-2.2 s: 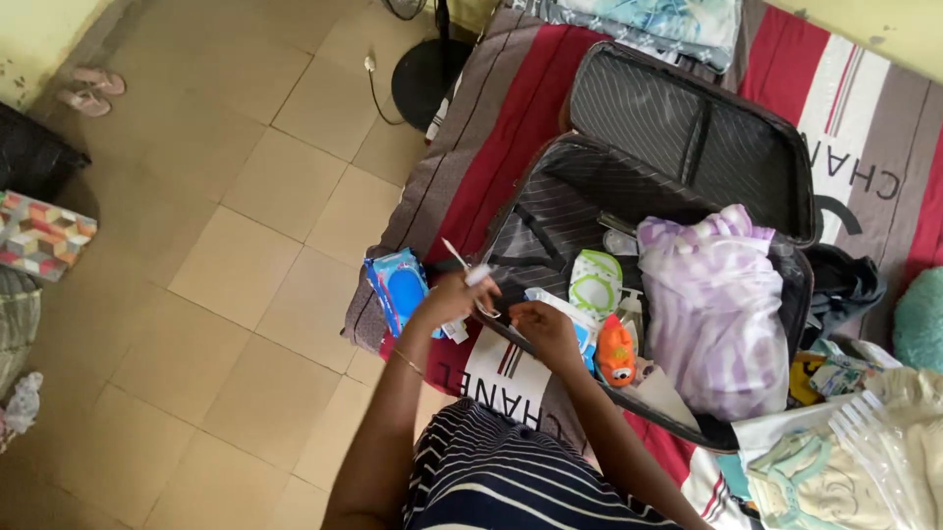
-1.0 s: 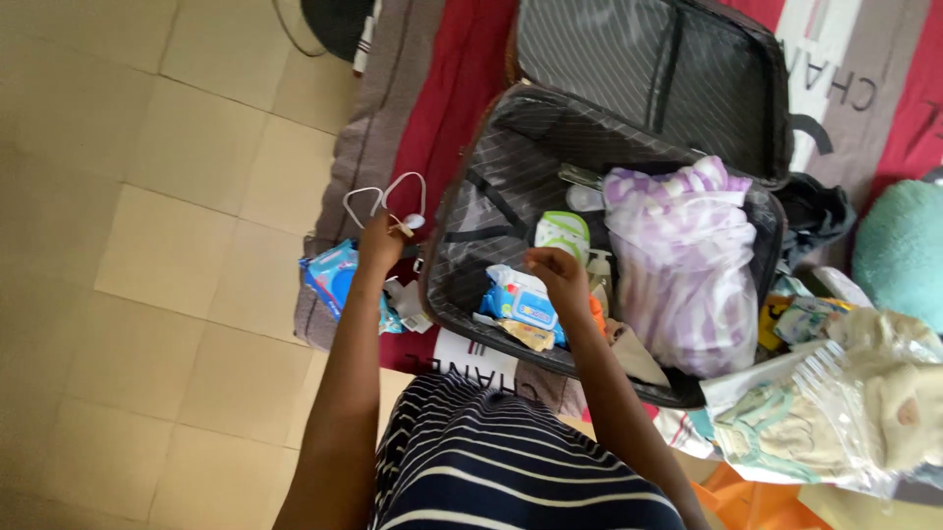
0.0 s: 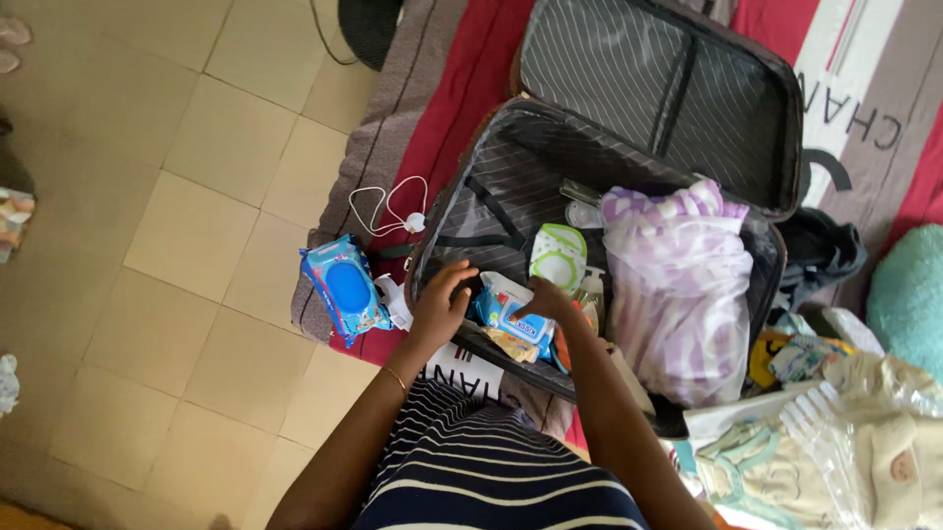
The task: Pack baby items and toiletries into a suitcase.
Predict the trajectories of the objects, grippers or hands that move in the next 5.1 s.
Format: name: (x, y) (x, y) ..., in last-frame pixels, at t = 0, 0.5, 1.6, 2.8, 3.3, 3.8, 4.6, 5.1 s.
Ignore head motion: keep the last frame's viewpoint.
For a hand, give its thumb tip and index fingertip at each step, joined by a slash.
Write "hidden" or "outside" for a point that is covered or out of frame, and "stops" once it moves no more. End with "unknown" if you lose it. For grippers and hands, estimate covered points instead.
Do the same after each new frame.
blue and white wipes pack: (511, 314) (524, 320) (573, 357) (297, 317) (316, 299) (371, 329) stops
orange animal toy with teal ring: (561, 347) (561, 347) (561, 347) (561, 347) (561, 347) (561, 347) (582, 302) (620, 326)
left hand: (467, 289)/(474, 270) (469, 310)/(473, 289) (560, 367)/(491, 288) (334, 298)/(313, 278) (357, 294)/(306, 285) (459, 278)/(411, 236) (530, 322)/(527, 284) (575, 314)/(584, 275)
right hand: (514, 324)/(529, 290) (512, 321)/(522, 298) (567, 288)/(541, 280) (351, 302)/(353, 265) (368, 300)/(384, 257) (549, 290)/(540, 271) (587, 311)/(586, 283) (632, 347)/(632, 312)

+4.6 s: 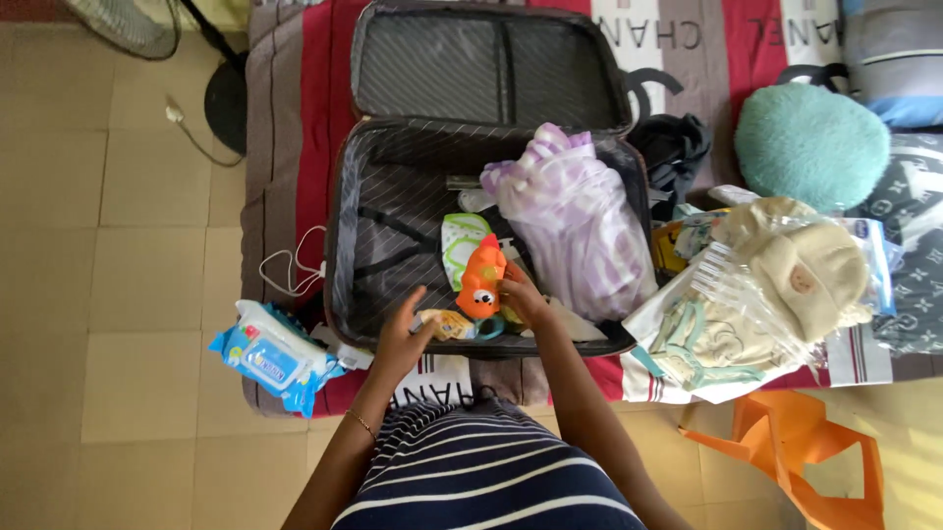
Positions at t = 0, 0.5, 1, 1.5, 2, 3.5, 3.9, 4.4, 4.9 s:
orange animal toy with teal ring: (482, 280) (481, 274) (491, 297) (464, 330) (472, 303) (479, 326) (516, 283) (503, 274) (495, 274)
left hand: (434, 317)/(417, 285) (443, 284)/(440, 249) (449, 240)/(456, 225) (494, 268)/(482, 284) (497, 267)/(492, 241) (543, 299)/(571, 237) (533, 237)/(545, 177) (534, 239)/(547, 170) (525, 238)/(542, 194)
right hand: (493, 286)/(486, 264) (516, 292)/(507, 264) (513, 333)/(516, 288) (492, 293)/(475, 280) (502, 302)/(489, 278) (543, 275)/(506, 265) (545, 276)/(511, 270) (545, 277)/(510, 268) (528, 289)/(498, 242)

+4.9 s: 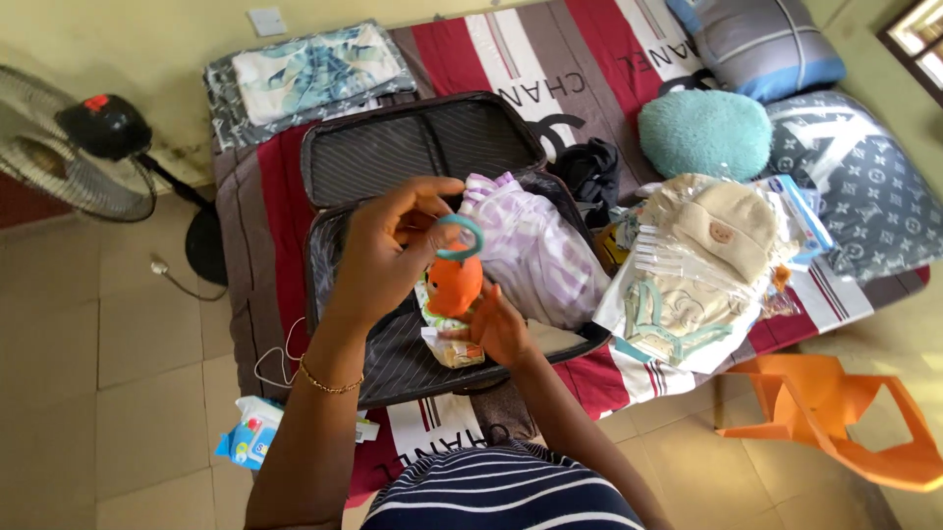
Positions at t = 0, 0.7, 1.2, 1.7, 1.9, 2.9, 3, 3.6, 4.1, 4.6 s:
orange animal toy with teal ring: (455, 278) (457, 291) (368, 319) (288, 351) stops
yellow wipes packet: (455, 349) (455, 349) (455, 349) (455, 349) (455, 349) (467, 362) (463, 353) (452, 311) (457, 320) (479, 305)
left hand: (457, 231)/(457, 195) (366, 267)/(374, 252) (343, 334)/(314, 303) (288, 339)/(265, 342) (296, 342)/(267, 345) (286, 319)/(242, 313) (329, 317)/(309, 300) (432, 313)/(430, 296) (435, 322)/(438, 310) (448, 334)/(460, 317)
right hand: (497, 292)/(463, 265) (500, 300)/(468, 301) (390, 323)/(379, 330) (304, 376)/(288, 357) (305, 381)/(290, 356) (484, 352)/(478, 341) (475, 351)/(476, 334) (468, 298)/(451, 291) (469, 308)/(453, 292) (494, 290)/(467, 279)

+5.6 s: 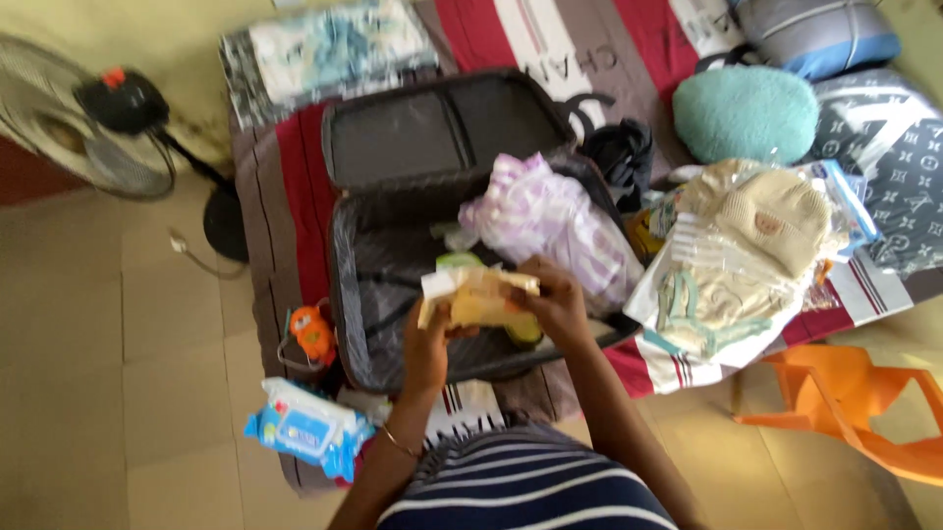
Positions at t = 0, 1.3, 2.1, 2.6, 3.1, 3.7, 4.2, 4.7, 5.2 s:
yellow wipes packet: (477, 297) (327, 327) (312, 331) stops
green and white bib: (458, 262) (458, 262) (458, 262) (458, 262) (463, 289) (459, 311) (468, 322) (464, 282) (494, 336)
left hand: (436, 305)/(450, 289) (271, 342)/(326, 318) (315, 340)/(303, 327) (315, 336)/(304, 325) (379, 322)/(372, 304) (464, 326)/(458, 305) (417, 315)/(431, 307) (464, 319)/(468, 291) (441, 321)/(423, 274)
right hand: (506, 294)/(510, 287) (374, 318)/(360, 314) (332, 333)/(311, 313) (382, 332)/(372, 315) (481, 337)/(476, 322) (460, 316)/(458, 274) (521, 280)/(514, 269) (535, 282)/(529, 267) (517, 303)/(493, 285)

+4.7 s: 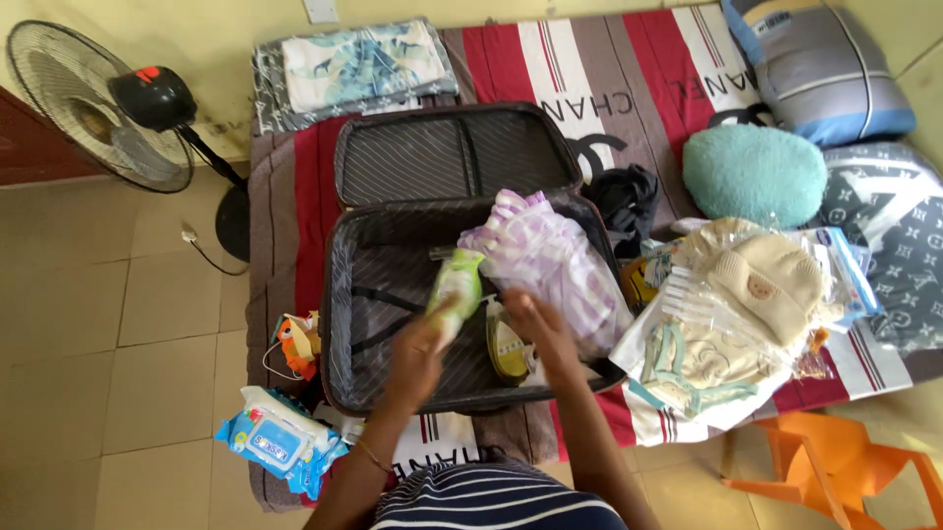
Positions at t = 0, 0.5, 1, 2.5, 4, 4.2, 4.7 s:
green and white bib: (455, 294) (479, 351) (455, 354) (725, 279) (753, 289) stops
yellow baby wash pump bottle: (507, 343) hidden hidden hidden (500, 337) (488, 323) (496, 326)
left hand: (452, 330)/(459, 304) (430, 330)/(416, 284) (405, 324)/(435, 303) (685, 299)/(703, 259) (416, 353)/(413, 331) (431, 340)/(430, 324) (489, 382)/(498, 346)
right hand: (525, 302)/(521, 287) (505, 319)/(484, 300) (488, 326)/(475, 295) (752, 285)/(770, 270) (485, 339)/(508, 286) (485, 327)/(492, 276) (534, 278)/(506, 260)

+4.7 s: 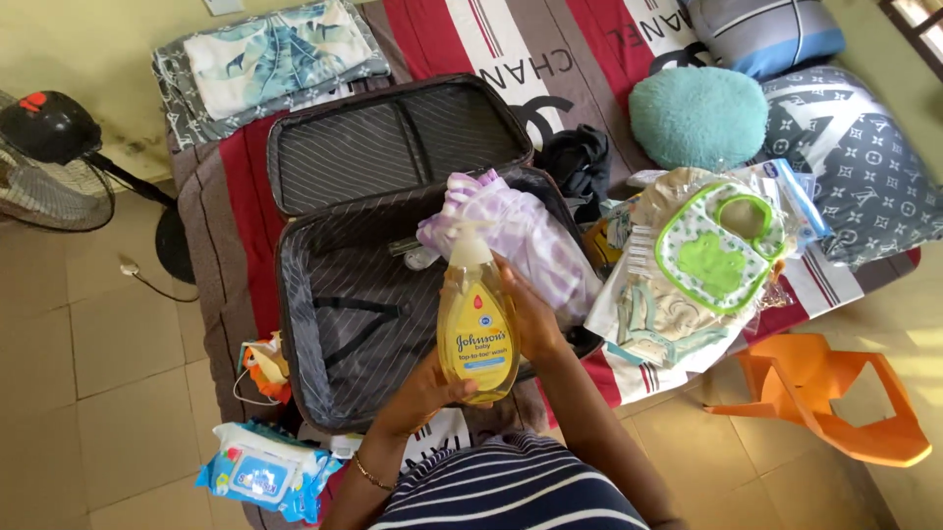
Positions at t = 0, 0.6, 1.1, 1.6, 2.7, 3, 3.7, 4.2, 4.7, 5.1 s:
yellow baby wash pump bottle: (476, 321) (483, 320) (473, 316) (496, 314) (271, 343) (256, 324) (273, 313) (265, 301) stops
left hand: (474, 381)/(480, 340) (482, 414)/(481, 336) (483, 416)/(473, 335) (484, 395)/(493, 343) (259, 360)/(228, 324) (227, 359)/(207, 343) (252, 371)/(241, 348) (249, 349)/(234, 333) (331, 341)/(325, 323) (374, 345)/(369, 331)
right hand: (508, 270)/(479, 253) (524, 269)/(493, 247) (503, 282)/(492, 257) (527, 322)/(471, 269) (224, 339)/(226, 321) (220, 307)/(226, 292) (255, 313)/(241, 296) (299, 312)/(288, 296) (408, 264)/(400, 252) (413, 280)/(404, 272)

